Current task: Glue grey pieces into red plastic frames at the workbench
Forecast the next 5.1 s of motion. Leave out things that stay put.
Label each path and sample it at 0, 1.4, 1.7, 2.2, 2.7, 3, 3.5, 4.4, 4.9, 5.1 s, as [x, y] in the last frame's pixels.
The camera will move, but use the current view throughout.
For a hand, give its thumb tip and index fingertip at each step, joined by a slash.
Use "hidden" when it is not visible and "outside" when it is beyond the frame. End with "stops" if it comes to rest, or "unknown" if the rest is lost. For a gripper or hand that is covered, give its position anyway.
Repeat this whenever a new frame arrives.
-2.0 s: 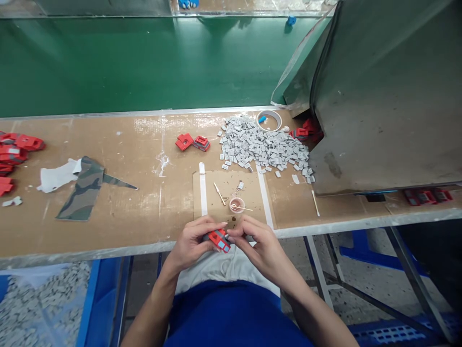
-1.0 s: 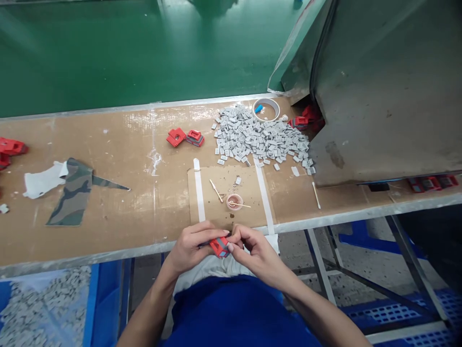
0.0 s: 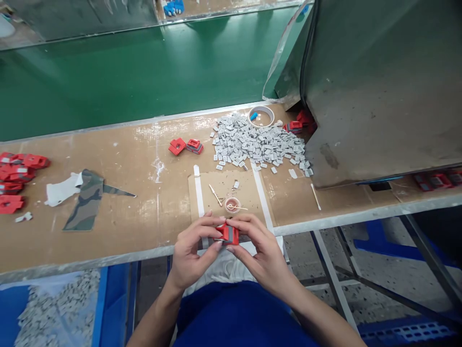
red plastic frame: [228, 234] [227, 241] [242, 251] [444, 198] [436, 181] [415, 184] stops
red plastic frame: [177, 147] [177, 147] [177, 147] [177, 147] [177, 147] [173, 147] [186, 212] [214, 225] stops
thin wooden glue stick: [239, 208] [239, 208] [239, 208] [239, 208] [239, 208] [239, 208] [238, 210] [242, 201] [224, 220] [222, 220]
left hand: [220, 241]/[223, 239] [228, 248]/[234, 230] [242, 257]/[257, 244] unknown
right hand: [228, 243]/[224, 225] [237, 246]/[233, 246] [254, 253]/[256, 267] [455, 206]/[445, 209] [433, 189]/[423, 184] [364, 222]/[356, 218] [246, 212]/[243, 199] [251, 198]/[250, 204] [232, 218]/[234, 225] [231, 219]/[233, 226]

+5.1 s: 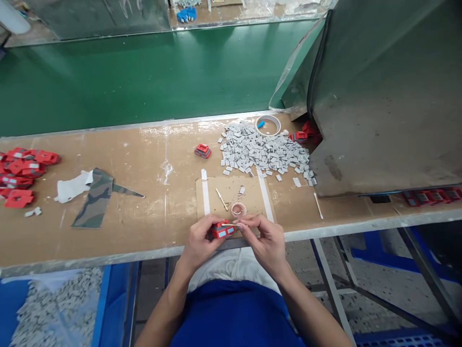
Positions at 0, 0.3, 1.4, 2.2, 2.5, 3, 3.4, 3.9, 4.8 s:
red plastic frame: [222, 230] [223, 230] [221, 229] [223, 234] [221, 238] [222, 237] [222, 236] [224, 241] [233, 241]
thin wooden glue stick: [231, 225] [231, 225] [245, 211] stops
small grey plastic piece: hidden hidden [263, 171] [260, 211] [229, 234] [228, 233] [228, 231] [231, 239] [235, 238]
left hand: [229, 233]/[226, 227] [229, 232]/[226, 226] [226, 234]/[224, 227] [226, 239]/[228, 218] [226, 243]/[224, 224] [226, 244]/[225, 226] [224, 239]/[225, 227] [227, 244]/[231, 232] [232, 256]/[230, 234]
right hand: [239, 224]/[240, 231] [239, 225]/[239, 231] [267, 176]/[261, 174] [257, 208]/[254, 209] [229, 233]/[228, 235] [230, 230]/[230, 238] [232, 233]/[228, 239] [232, 238]/[230, 243] [237, 247]/[233, 229]

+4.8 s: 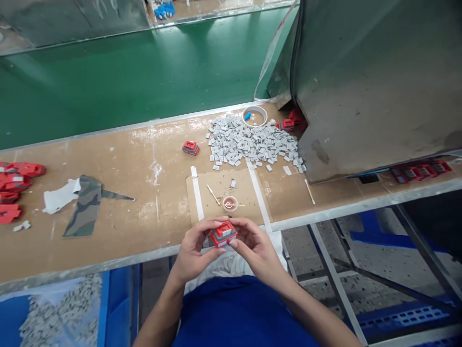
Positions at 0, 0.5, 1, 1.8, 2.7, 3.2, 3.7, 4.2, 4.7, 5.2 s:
red plastic frame: [223, 234] [226, 228] [225, 229] [226, 234] [247, 248] [410, 187] [399, 182] [390, 178] stops
red plastic frame: [191, 147] [191, 147] [191, 147] [191, 147] [191, 147] [191, 147] [191, 147] [176, 162] [204, 222] [210, 227]
left hand: [223, 250]/[219, 228] [221, 233]/[221, 232] [219, 236]/[221, 235] [226, 242]/[232, 220] [247, 260]/[252, 238] unknown
right hand: [228, 241]/[224, 223] [229, 235]/[225, 214] [229, 237]/[222, 221] [232, 236]/[229, 238] [257, 252]/[255, 252] [412, 193]/[404, 199] unknown

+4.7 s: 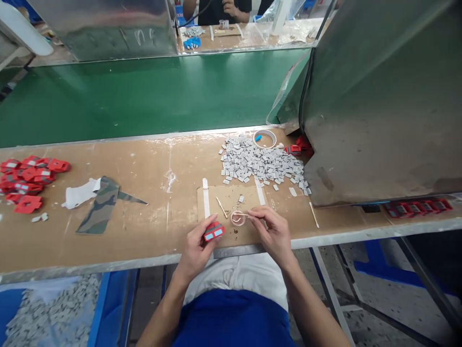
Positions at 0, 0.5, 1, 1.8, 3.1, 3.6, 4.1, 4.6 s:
red plastic frame: [213, 232] [219, 238] [221, 237] [221, 236] [221, 247] [237, 256] [233, 251] [230, 247]
thin wooden glue stick: [243, 215] [248, 217] [231, 233] [245, 218] stops
small grey plastic piece: hidden hidden hidden hidden [267, 241] [257, 240] [252, 238] [243, 243]
left hand: [218, 235]/[217, 218] [223, 240]/[223, 233] [226, 240]/[223, 233] [223, 240]/[222, 232] [225, 253]/[224, 229] [239, 264]/[239, 244] [236, 256]/[238, 237] [233, 254]/[233, 234]
right hand: [250, 216]/[246, 217] [258, 215]/[257, 220] [239, 232]/[239, 236] [250, 221]/[248, 222] [265, 239]/[271, 244] [257, 239]/[262, 246] [253, 238]/[247, 233] [243, 242]/[240, 243]

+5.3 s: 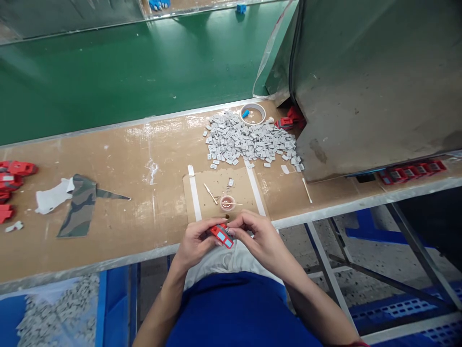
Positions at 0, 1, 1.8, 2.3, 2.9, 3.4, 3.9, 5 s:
red plastic frame: [222, 235] [225, 243] [227, 252] [223, 245] [226, 245] [224, 242] [225, 241] [221, 241]
small grey plastic piece: [229, 231] [233, 236] [235, 245] [231, 241] [235, 245] [266, 200] [265, 200] [228, 237]
left hand: [226, 242]/[226, 223] [226, 241]/[233, 232] [227, 252]/[237, 244] [227, 248]/[231, 236] [227, 245]/[233, 237] [224, 242]/[230, 233] [225, 241]/[229, 233] [223, 243]/[226, 230]
right hand: [228, 227]/[230, 237] [235, 236]/[239, 252] [233, 248]/[240, 257] [232, 242]/[232, 245] [236, 243]/[243, 252] [268, 202]/[265, 204] [265, 201]/[263, 200] [228, 236]/[228, 240]

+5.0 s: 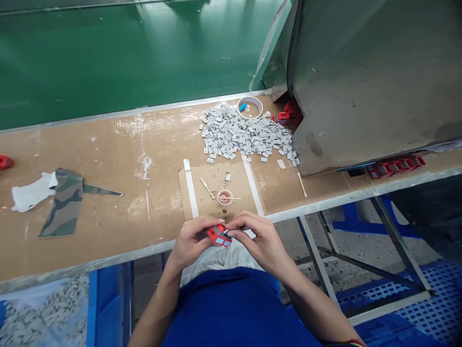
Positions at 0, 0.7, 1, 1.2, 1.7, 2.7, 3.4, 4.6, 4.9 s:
red plastic frame: [219, 235] [220, 233] [222, 240] [222, 242] [225, 243] [266, 293] [204, 224] [261, 204] [270, 199]
left hand: [221, 238]/[225, 225] [222, 233]/[227, 225] [226, 242]/[232, 231] [226, 244]/[232, 234] [227, 246]/[225, 236] [243, 293]/[245, 299] [204, 234]/[226, 203] [258, 219]/[261, 176] [257, 217]/[277, 169]
right hand: [227, 230]/[226, 234] [232, 233]/[227, 241] [230, 235]/[230, 241] [227, 236]/[234, 246] [234, 246]/[228, 230] [262, 311]/[259, 303] [218, 236]/[208, 230] [289, 218]/[276, 205] [293, 208]/[283, 213]

